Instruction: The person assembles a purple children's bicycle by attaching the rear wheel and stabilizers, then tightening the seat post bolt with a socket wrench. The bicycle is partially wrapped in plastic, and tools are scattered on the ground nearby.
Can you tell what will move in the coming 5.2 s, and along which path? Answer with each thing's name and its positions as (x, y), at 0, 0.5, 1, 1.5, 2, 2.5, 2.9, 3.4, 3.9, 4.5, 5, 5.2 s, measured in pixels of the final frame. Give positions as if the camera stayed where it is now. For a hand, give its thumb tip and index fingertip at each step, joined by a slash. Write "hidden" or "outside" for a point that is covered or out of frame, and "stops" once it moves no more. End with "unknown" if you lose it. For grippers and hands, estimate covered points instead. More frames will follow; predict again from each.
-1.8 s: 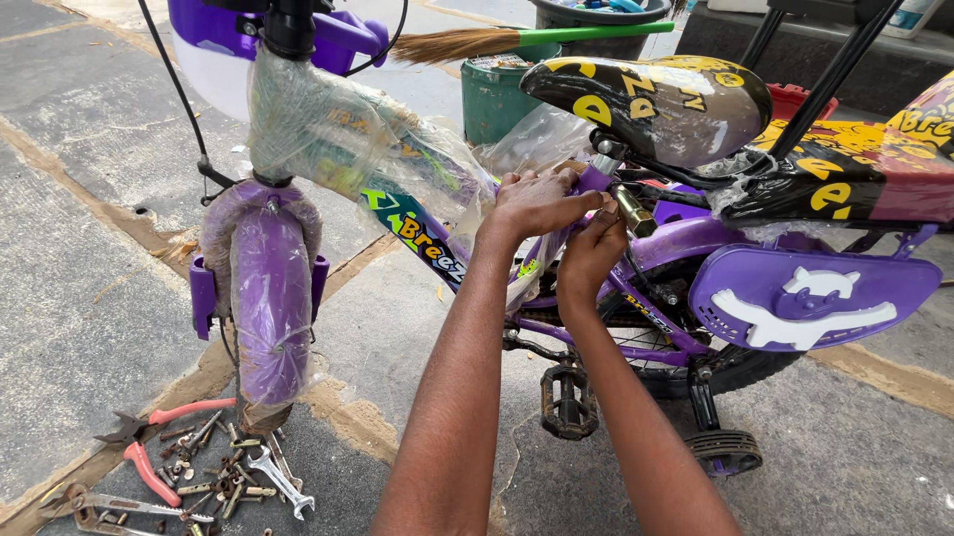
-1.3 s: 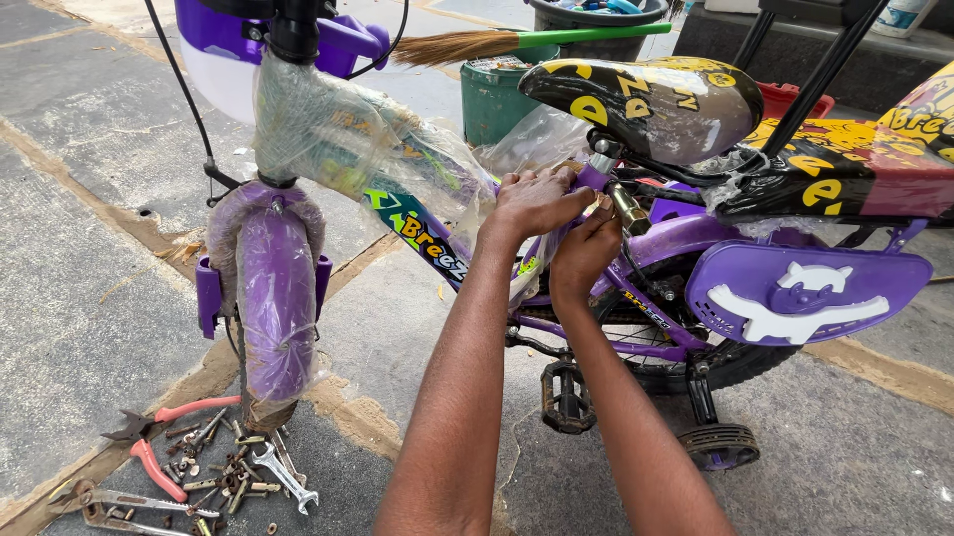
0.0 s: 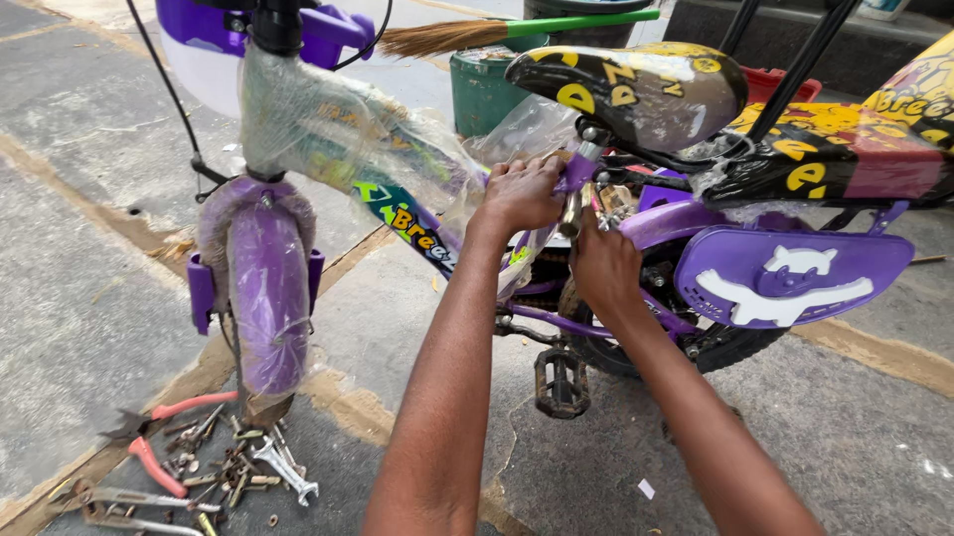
brass-colored tubular socket wrench with crossbar: (572, 213) (607, 202) (600, 202) (606, 197) (605, 196) (619, 203) (606, 203) (609, 200) (605, 206) (608, 202) (595, 201) (595, 199)
left hand: (566, 194)/(554, 168) (561, 194)/(551, 164) (565, 194)/(553, 167) (565, 193)/(550, 166) (564, 193)/(550, 167) (560, 195)/(548, 169) (562, 193)/(550, 166) (563, 191)/(558, 167) (537, 247)/(552, 162) (540, 238)/(547, 164) stops
right hand: (577, 241)/(588, 217) (593, 212)/(602, 227) (592, 216)/(592, 213) (588, 197)/(590, 234) (586, 194)/(583, 222) (600, 197)/(584, 211) (582, 192)/(565, 203) (590, 189)/(563, 190) (586, 186)/(567, 203) (582, 183)/(598, 191) (586, 190)/(602, 189) (586, 190)/(595, 191)

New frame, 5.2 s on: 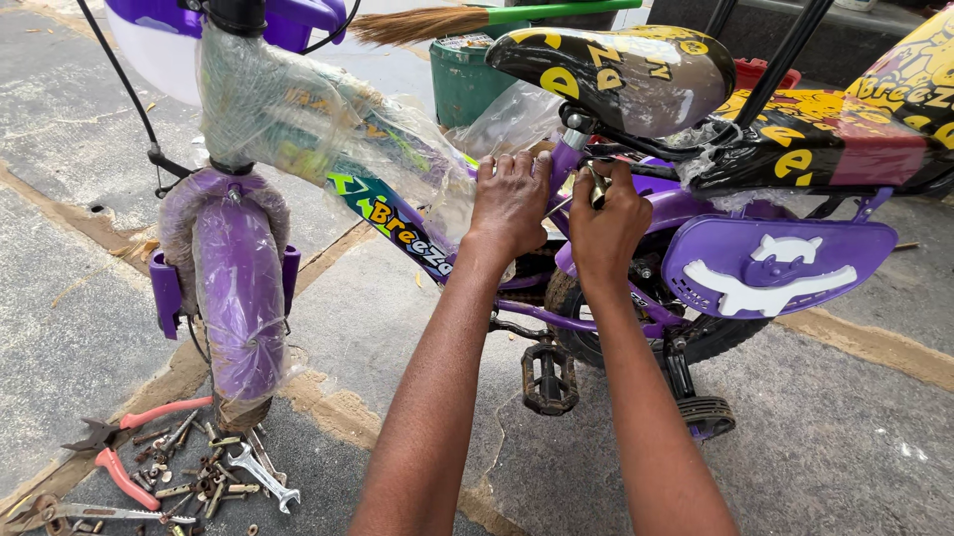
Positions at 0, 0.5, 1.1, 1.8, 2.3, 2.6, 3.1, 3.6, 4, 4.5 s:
brass-colored tubular socket wrench with crossbar: (595, 183) (604, 175) (596, 180) (602, 176) (596, 170) (596, 171) (606, 183) (612, 169) (625, 175) (614, 182)
left hand: (531, 220)/(541, 147) (528, 221)/(545, 146) (524, 205)/(542, 150) (540, 228)/(538, 145) (532, 245)/(540, 144) (536, 230)/(540, 144) (542, 224)/(546, 144) (544, 256)/(543, 145) (543, 241)/(541, 148) (540, 221)/(543, 146)
right hand: (585, 173)/(594, 175) (591, 173)/(594, 165) (587, 169)/(596, 156) (590, 171)/(609, 182) (586, 164)/(605, 186) (585, 163)/(599, 187) (560, 182)/(544, 203) (590, 190)/(583, 215) (601, 196)/(591, 219) (582, 191)/(561, 222)

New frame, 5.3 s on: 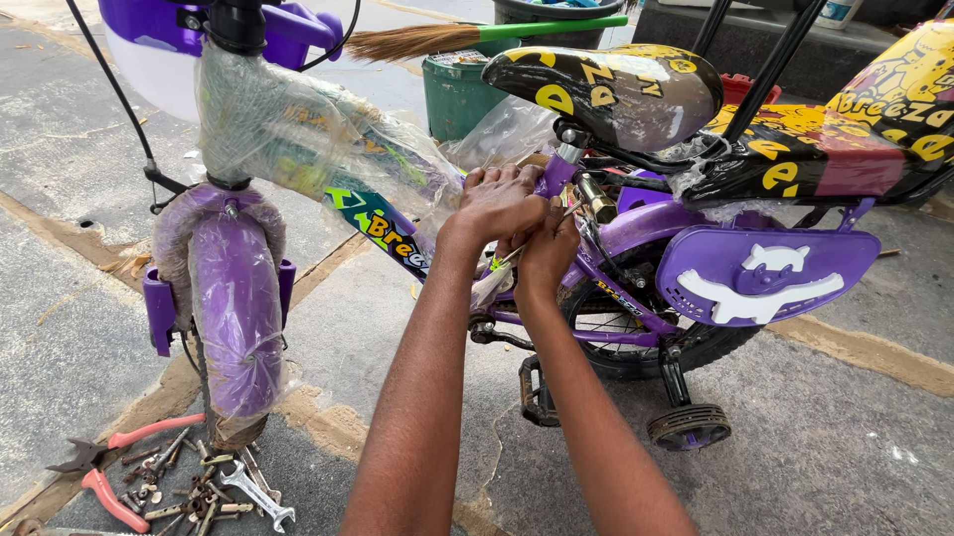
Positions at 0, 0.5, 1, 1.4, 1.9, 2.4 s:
brass-colored tubular socket wrench with crossbar: (595, 197) (594, 198) (594, 191) (578, 202) (592, 223) (603, 196)
left hand: (538, 206)/(528, 164) (543, 199)/(527, 167) (543, 185)/(532, 171) (545, 181)/(532, 164) (575, 206)/(533, 161) (564, 201)/(539, 161)
right hand: (560, 197)/(533, 219) (561, 203)/(547, 214) (557, 195)/(532, 209) (564, 221)/(538, 244) (578, 229)/(558, 234) (584, 204)/(570, 202)

